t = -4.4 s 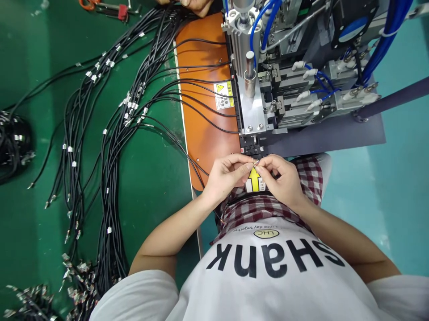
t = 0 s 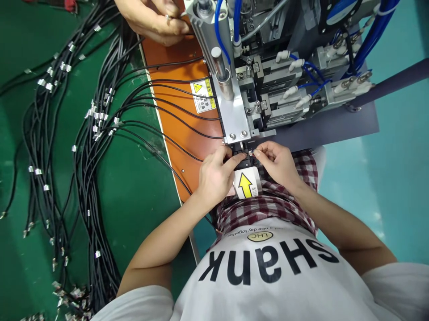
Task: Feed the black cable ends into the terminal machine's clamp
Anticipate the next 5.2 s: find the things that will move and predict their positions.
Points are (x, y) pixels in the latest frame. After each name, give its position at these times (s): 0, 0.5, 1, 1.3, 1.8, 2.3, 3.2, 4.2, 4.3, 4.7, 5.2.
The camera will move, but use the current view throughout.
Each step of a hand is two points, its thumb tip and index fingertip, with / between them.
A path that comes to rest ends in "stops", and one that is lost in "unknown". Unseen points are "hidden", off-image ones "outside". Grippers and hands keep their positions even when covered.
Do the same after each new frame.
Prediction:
black cable with stripped end: (173, 141) (170, 140) (170, 139) (170, 140) (168, 137) (169, 136) (167, 134) (171, 136) stops
black cable with stripped end: (174, 169) (174, 169) (174, 169) (174, 169) (174, 169) (174, 169) (174, 169) (172, 170) (172, 167) (160, 174) (162, 173)
left hand: (231, 162)/(244, 155) (232, 161)/(244, 155) (231, 162)/(244, 156) (232, 162)/(242, 156) (234, 163)/(242, 158) (232, 162)/(242, 158) (230, 166)/(236, 166) (210, 247)/(214, 244) (209, 247)/(210, 244) (248, 228)/(256, 218) (252, 226)/(256, 226)
right hand: (256, 152)/(256, 156) (253, 150)/(254, 155) (253, 150)/(255, 155) (253, 149)/(251, 150) (255, 148)/(257, 156) (259, 158)/(257, 159) (256, 152)/(256, 160) (284, 171)/(282, 174) (285, 171)/(283, 175) (258, 222)/(253, 210) (263, 212)/(256, 213)

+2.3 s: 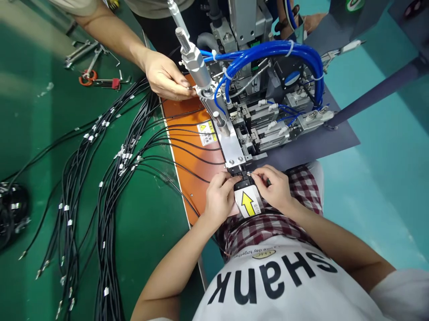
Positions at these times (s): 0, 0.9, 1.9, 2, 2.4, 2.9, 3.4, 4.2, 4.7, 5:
black cable with stripped end: (184, 195) (184, 195) (182, 197) (182, 194) (174, 202) (176, 200) (179, 206) stops
left hand: (233, 182)/(241, 178) (232, 185)/(237, 185) (220, 265)/(224, 262) (219, 265)/(220, 263) (250, 236)/(257, 227) (254, 235)/(258, 235) (253, 225)/(248, 223) (250, 220)/(249, 212) (250, 220)/(246, 213) (248, 216)/(245, 212)
right hand: (255, 176)/(253, 178) (251, 172)/(253, 178) (278, 185)/(278, 189) (278, 185)/(279, 190) (259, 231)/(254, 221) (263, 222)/(257, 224) (257, 222)/(260, 215) (252, 214)/(256, 212) (250, 212)/(254, 216) (250, 210)/(253, 214)

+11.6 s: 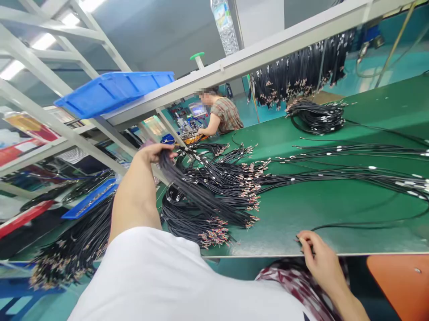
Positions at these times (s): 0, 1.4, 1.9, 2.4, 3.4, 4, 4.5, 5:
black cable with stripped end: (369, 226) hidden hidden hidden hidden hidden (421, 248) outside
tied bundle of black cables: (176, 177) (335, 131) (390, 164) (411, 153) (419, 183) (399, 141) (353, 166) (351, 167)
left hand: (178, 138)/(181, 140) (355, 120)/(350, 135) (311, 144)/(308, 140) unknown

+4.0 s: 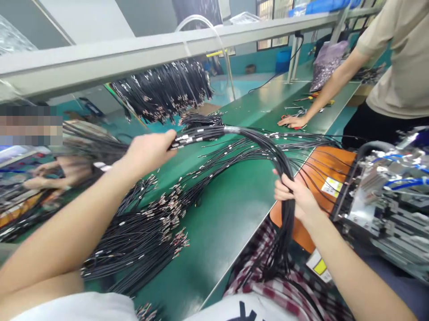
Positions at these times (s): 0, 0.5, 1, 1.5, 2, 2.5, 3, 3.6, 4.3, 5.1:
black cable with stripped end: hidden (284, 192) (295, 183) (298, 180) (293, 191) (299, 190) (301, 192) (298, 194) (297, 194) (298, 186)
tied bundle of black cables: (251, 135) (240, 157) stops
left hand: (174, 151)/(170, 143) (218, 168)/(216, 160) (306, 222)/(320, 218) (308, 217)/(315, 218) (316, 224)/(318, 227) (346, 241)/(348, 246) (364, 245)/(361, 245) (358, 236)/(350, 235) (363, 241)/(352, 240) (345, 227)/(350, 231)
right hand: (279, 172)/(271, 172) (249, 189)/(249, 187) (298, 277)/(295, 263) (309, 284)/(306, 276) (357, 271)/(351, 261) (356, 252)/(352, 248) (357, 249)/(356, 253) (351, 241)/(351, 243) (359, 242)/(356, 242) (360, 235)/(358, 240)

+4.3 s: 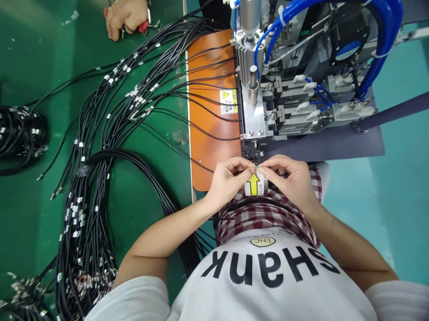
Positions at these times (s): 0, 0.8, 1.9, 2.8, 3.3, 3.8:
black cable with stripped end: (190, 158) (191, 139) stops
left hand: (261, 170)/(256, 171) (250, 155)/(256, 154) stops
right hand: (261, 169)/(259, 170) (265, 150)/(266, 154) (266, 150)/(267, 154) (266, 156)/(265, 159) (268, 151)/(268, 155) (266, 149)/(264, 152)

